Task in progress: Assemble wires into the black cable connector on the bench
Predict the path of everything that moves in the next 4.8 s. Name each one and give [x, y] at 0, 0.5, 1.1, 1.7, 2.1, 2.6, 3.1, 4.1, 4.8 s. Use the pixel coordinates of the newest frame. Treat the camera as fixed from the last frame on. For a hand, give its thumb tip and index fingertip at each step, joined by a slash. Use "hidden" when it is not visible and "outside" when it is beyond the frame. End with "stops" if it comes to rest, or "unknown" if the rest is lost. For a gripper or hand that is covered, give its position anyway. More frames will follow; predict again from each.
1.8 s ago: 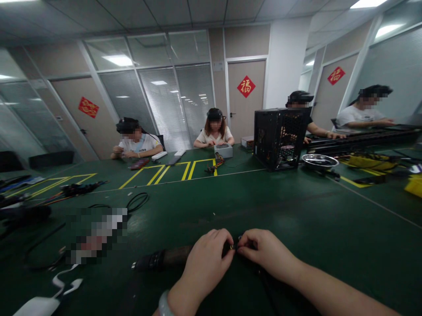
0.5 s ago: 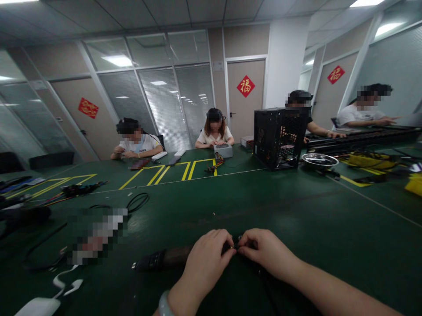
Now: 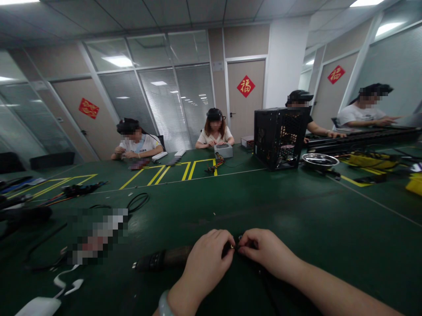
left hand: [229, 251]/[233, 247] [229, 250]/[231, 247] [229, 251]/[231, 248] [229, 250]/[232, 248] [229, 250]/[233, 247] [229, 250]/[236, 225] [230, 250]/[236, 226] [230, 250]/[240, 231] [230, 250]/[237, 229]

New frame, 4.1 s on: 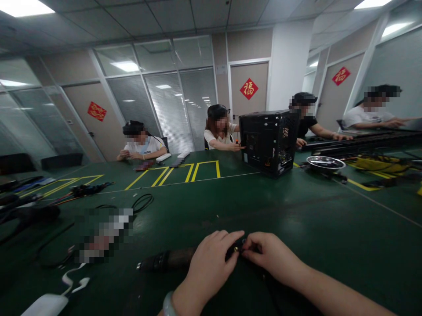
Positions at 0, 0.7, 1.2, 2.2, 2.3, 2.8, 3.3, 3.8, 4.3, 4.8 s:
left hand: [234, 253]/[244, 234] [234, 253]/[241, 232] [235, 254]/[237, 251] stops

